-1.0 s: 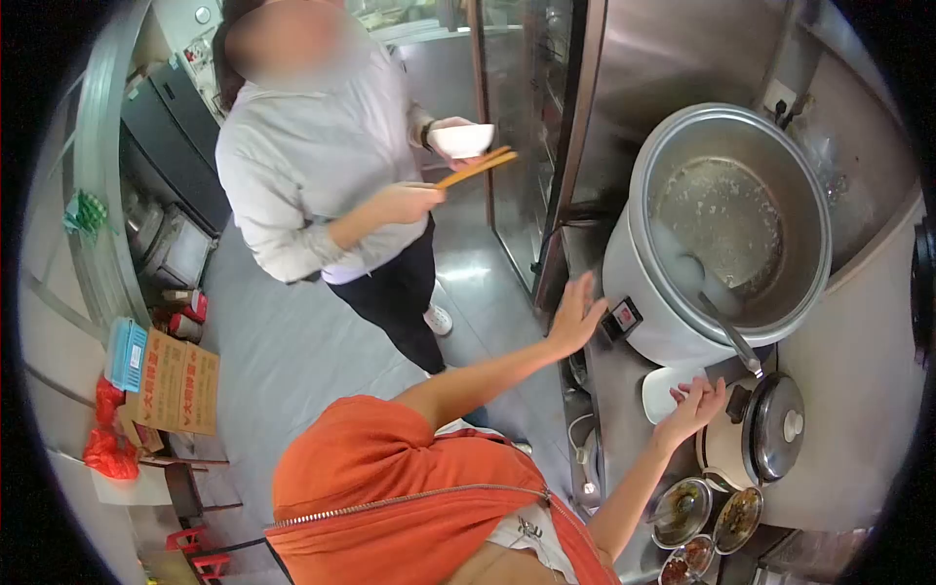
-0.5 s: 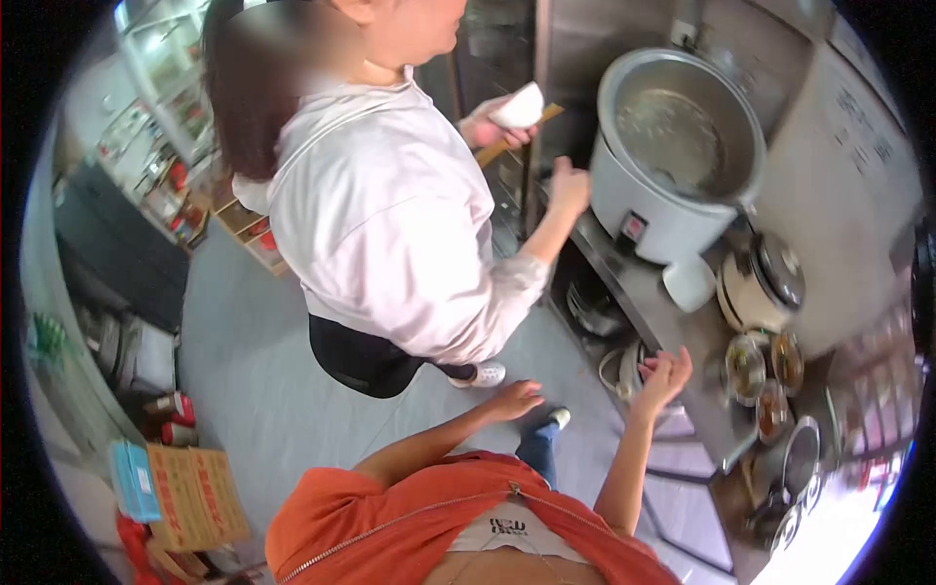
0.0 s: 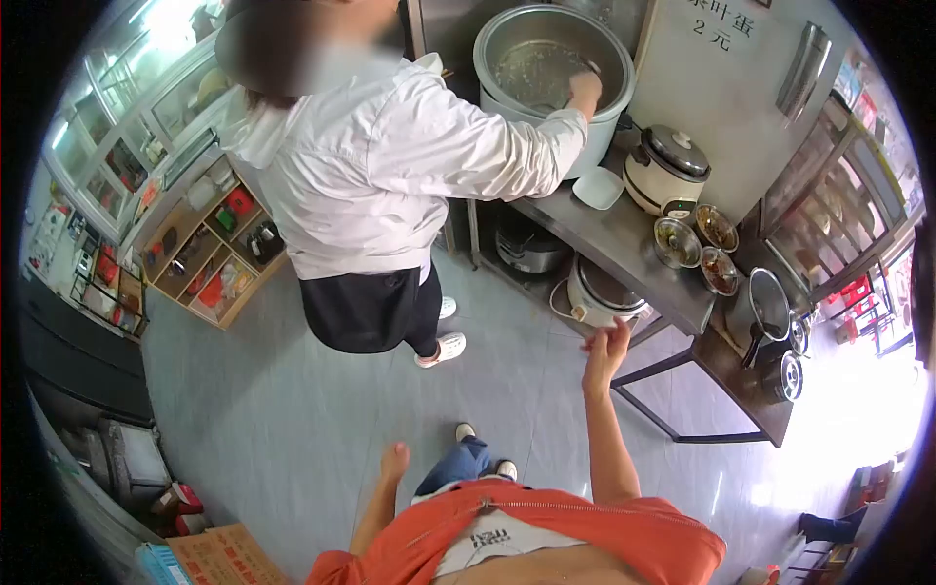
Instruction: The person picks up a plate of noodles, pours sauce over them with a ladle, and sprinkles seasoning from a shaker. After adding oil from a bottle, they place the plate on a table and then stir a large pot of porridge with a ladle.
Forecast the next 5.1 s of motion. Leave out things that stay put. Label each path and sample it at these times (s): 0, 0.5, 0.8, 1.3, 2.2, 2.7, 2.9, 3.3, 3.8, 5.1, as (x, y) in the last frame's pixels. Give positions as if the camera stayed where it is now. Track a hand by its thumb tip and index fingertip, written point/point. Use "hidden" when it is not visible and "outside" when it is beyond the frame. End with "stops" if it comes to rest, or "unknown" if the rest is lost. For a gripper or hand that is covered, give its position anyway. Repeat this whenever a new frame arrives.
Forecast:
left hand: (410, 447)/(405, 444) (362, 474)/(364, 475) (362, 465)/(365, 466) (429, 463)/(428, 461) (547, 195)/(541, 206) (537, 201)/(539, 209) (536, 222)/(539, 228) (539, 267)/(540, 273) (490, 410)/(493, 414) (229, 515)/(233, 516)
right hand: (603, 327)/(614, 313) (512, 388)/(521, 371) (544, 407)/(553, 388) (639, 370)/(645, 357) (710, 250)/(713, 240) (700, 215)/(702, 204) (694, 214)/(696, 204) (675, 213)/(673, 203) (515, 327)/(505, 315) (149, 384)/(148, 380)

